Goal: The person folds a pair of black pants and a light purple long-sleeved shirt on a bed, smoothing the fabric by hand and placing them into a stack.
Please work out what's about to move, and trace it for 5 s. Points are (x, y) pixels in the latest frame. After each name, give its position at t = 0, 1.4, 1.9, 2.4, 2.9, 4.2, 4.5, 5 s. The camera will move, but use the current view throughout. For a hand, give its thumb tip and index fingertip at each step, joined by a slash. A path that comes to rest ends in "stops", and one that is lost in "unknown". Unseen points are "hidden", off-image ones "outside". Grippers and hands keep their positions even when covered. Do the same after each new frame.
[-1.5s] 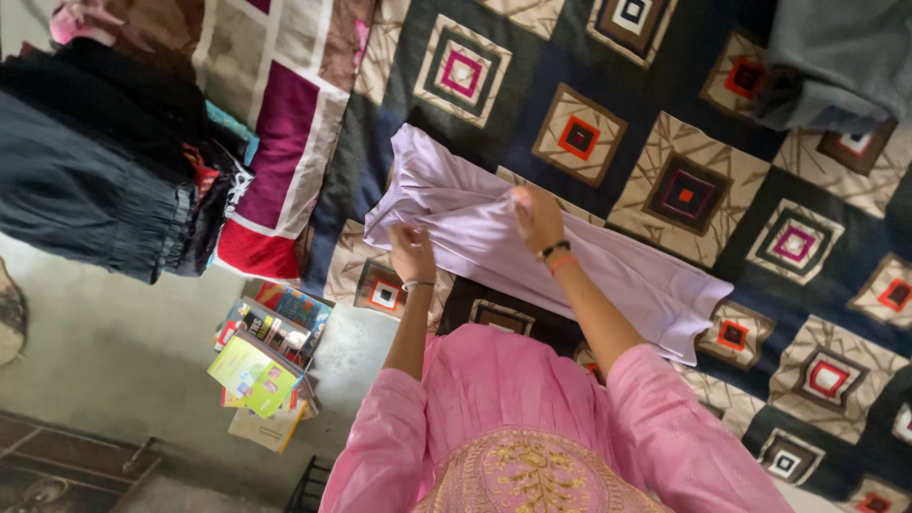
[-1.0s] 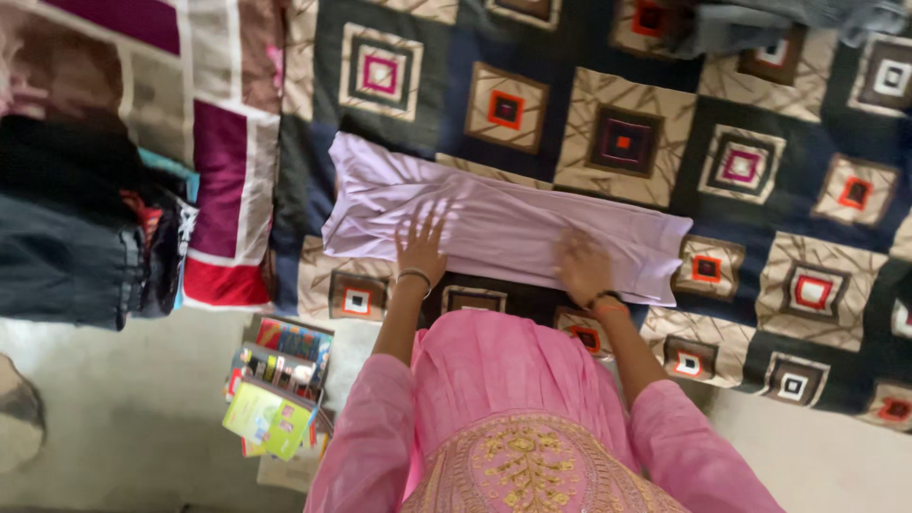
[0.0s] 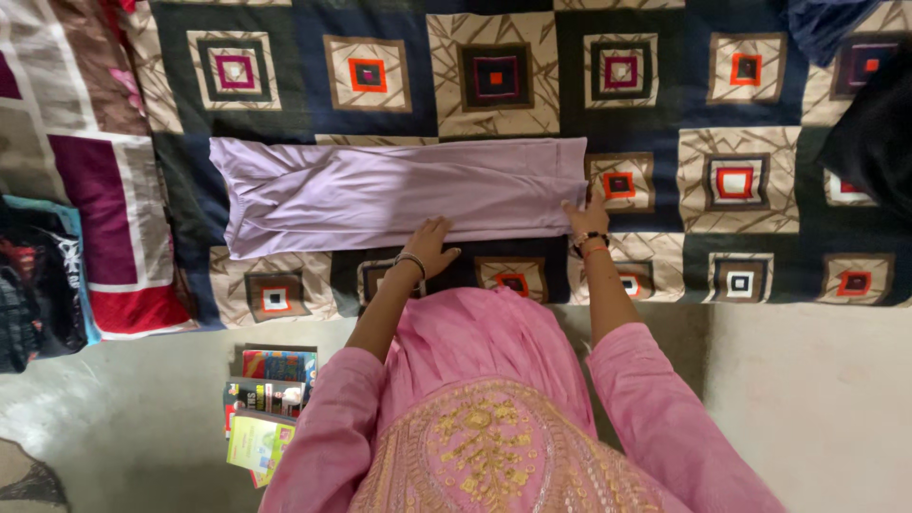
light purple shirt: (402, 192) (366, 195) (363, 195) (350, 192) (344, 197) (332, 209) (333, 209) (325, 210)
left hand: (456, 252)/(449, 219) (447, 203)/(446, 180) (358, 195)/(361, 177) (268, 185)/(273, 169) (244, 192)/(250, 176) (236, 206)/(229, 187) (223, 206)/(205, 182) (299, 234)/(303, 215)
right hand: (562, 200)/(593, 184) (461, 260)/(455, 224) (424, 246)/(426, 215) (350, 252)/(358, 227) (360, 255)/(367, 234) (395, 236)/(407, 210) (402, 238)/(413, 225) (400, 229)/(405, 212)

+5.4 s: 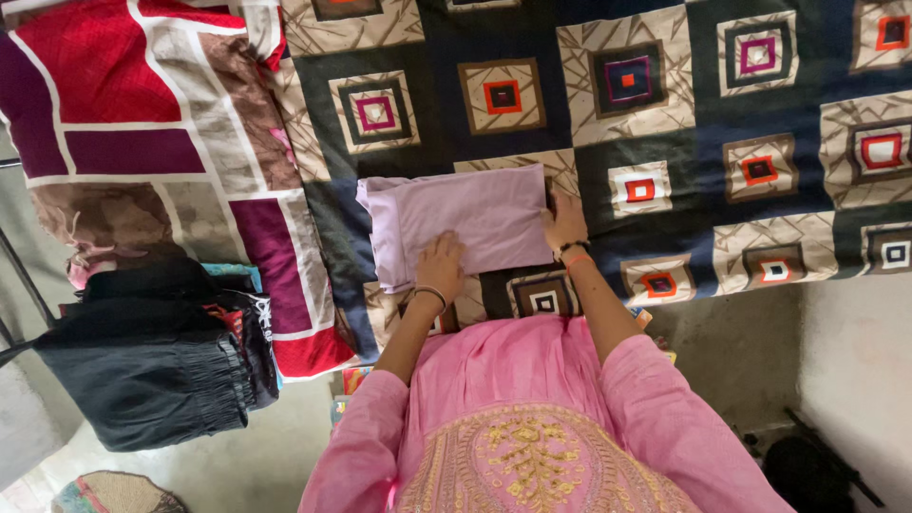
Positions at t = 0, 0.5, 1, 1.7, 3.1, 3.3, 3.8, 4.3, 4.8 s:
light purple shirt: (459, 224) (460, 228) (458, 233) (482, 224) (466, 226) (468, 228) (520, 233) (510, 263) (513, 262)
left hand: (458, 272)/(461, 247) (493, 302)/(522, 276) (501, 269)/(499, 240) (506, 222)/(512, 207) (465, 247)/(451, 227) (457, 245)/(446, 228) (470, 259)/(461, 241) (463, 292)/(460, 290) (465, 295)/(463, 295)
right hand: (546, 211)/(555, 190) (542, 172)/(539, 164) (536, 209)/(549, 196) (534, 228)/(548, 208) (493, 240)/(495, 228) (484, 243)/(487, 223) (524, 277)/(508, 250) (537, 314)/(536, 296) (567, 283)/(574, 280)

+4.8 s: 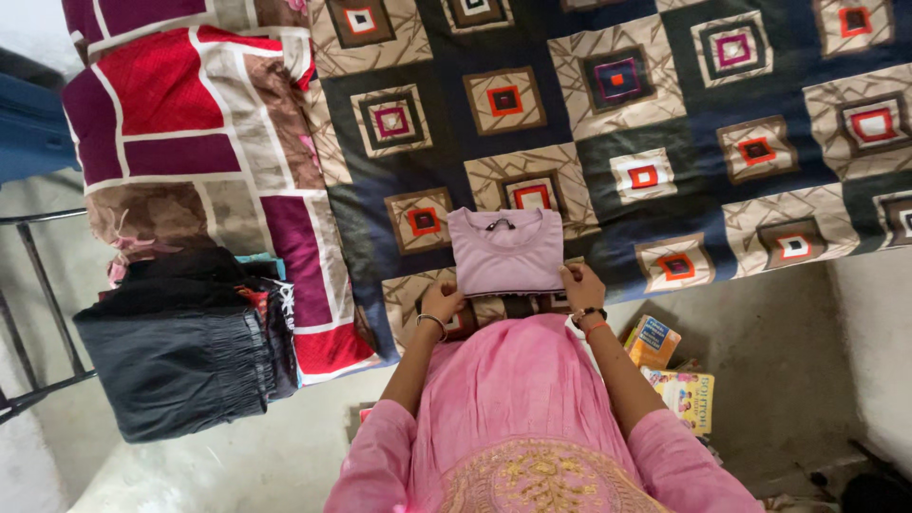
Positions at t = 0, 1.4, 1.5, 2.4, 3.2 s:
light purple shirt: (507, 252) (505, 272) (505, 276) (511, 397) (350, 421)
left hand: (463, 288)/(461, 289) (464, 289)/(463, 271) (463, 296)/(464, 276) (465, 441)/(453, 392) (304, 487)/(284, 436)
right hand: (561, 267)/(569, 267) (545, 284)/(542, 273) (548, 291)/(547, 273) (561, 409)/(560, 369) (409, 424)/(404, 381)

